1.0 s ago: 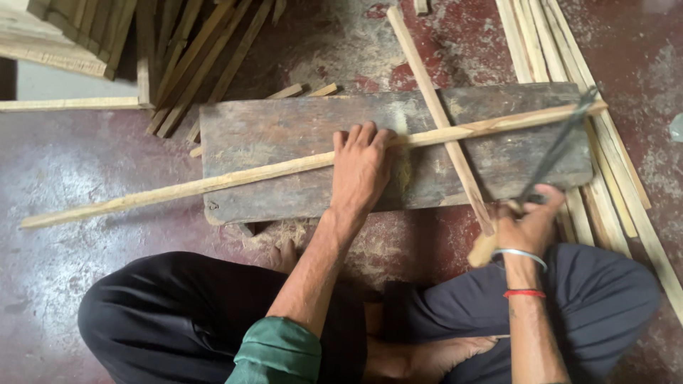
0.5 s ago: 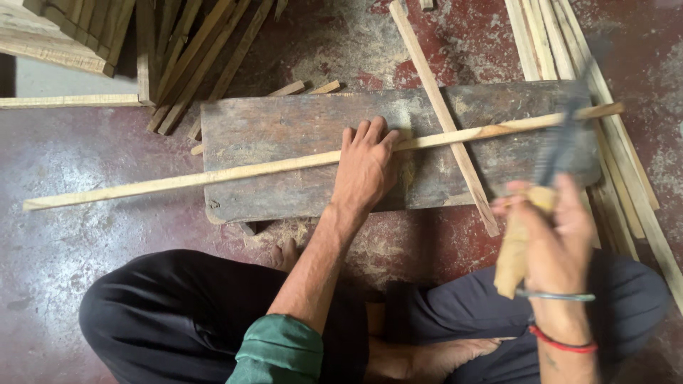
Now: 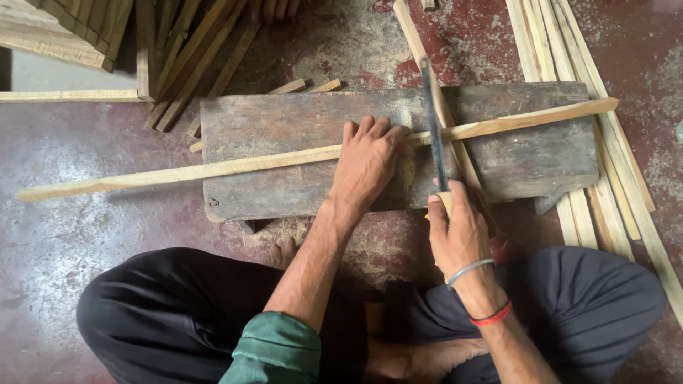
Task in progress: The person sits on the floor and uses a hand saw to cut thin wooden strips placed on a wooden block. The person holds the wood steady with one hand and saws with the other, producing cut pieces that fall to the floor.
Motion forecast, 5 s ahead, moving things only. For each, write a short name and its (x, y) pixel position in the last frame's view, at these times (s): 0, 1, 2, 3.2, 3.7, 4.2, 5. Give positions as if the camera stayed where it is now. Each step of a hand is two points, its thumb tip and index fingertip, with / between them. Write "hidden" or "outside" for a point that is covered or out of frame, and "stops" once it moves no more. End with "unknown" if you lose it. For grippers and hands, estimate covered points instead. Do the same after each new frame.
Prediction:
hand saw with wooden handle: (440, 169) (430, 147) (432, 163) (433, 184) (427, 199) (432, 187) (427, 209)
long thin wooden strip: (320, 154) (318, 149) (310, 153) (313, 152) (305, 151) (288, 151) (278, 168)
left hand: (405, 147)/(403, 132) (400, 154)/(402, 136) (400, 154)/(402, 136) (386, 151)/(394, 132) (389, 154)/(398, 139) (394, 168)/(395, 151) (395, 166)/(397, 152)
right hand: (433, 198)/(440, 181) (423, 176)/(433, 165) (424, 193)/(436, 181) (420, 208)/(430, 200) (423, 216)/(435, 207) (425, 210)/(433, 209) (419, 220)/(435, 201)

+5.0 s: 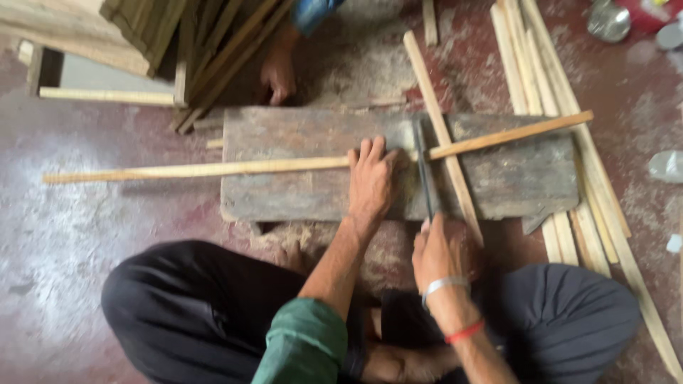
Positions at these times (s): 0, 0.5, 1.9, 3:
hand saw with wooden handle: (429, 208) (429, 162) (434, 225) (544, 251)
long thin wooden strip: (293, 165) (279, 150) (232, 174) (311, 202)
left hand: (400, 168)/(403, 155) (398, 178)/(401, 162) (393, 191)/(401, 170) (434, 225)/(435, 216)
right hand: (421, 217)/(436, 201) (424, 200)/(430, 194) (429, 240)/(424, 240) (516, 293)/(500, 280)

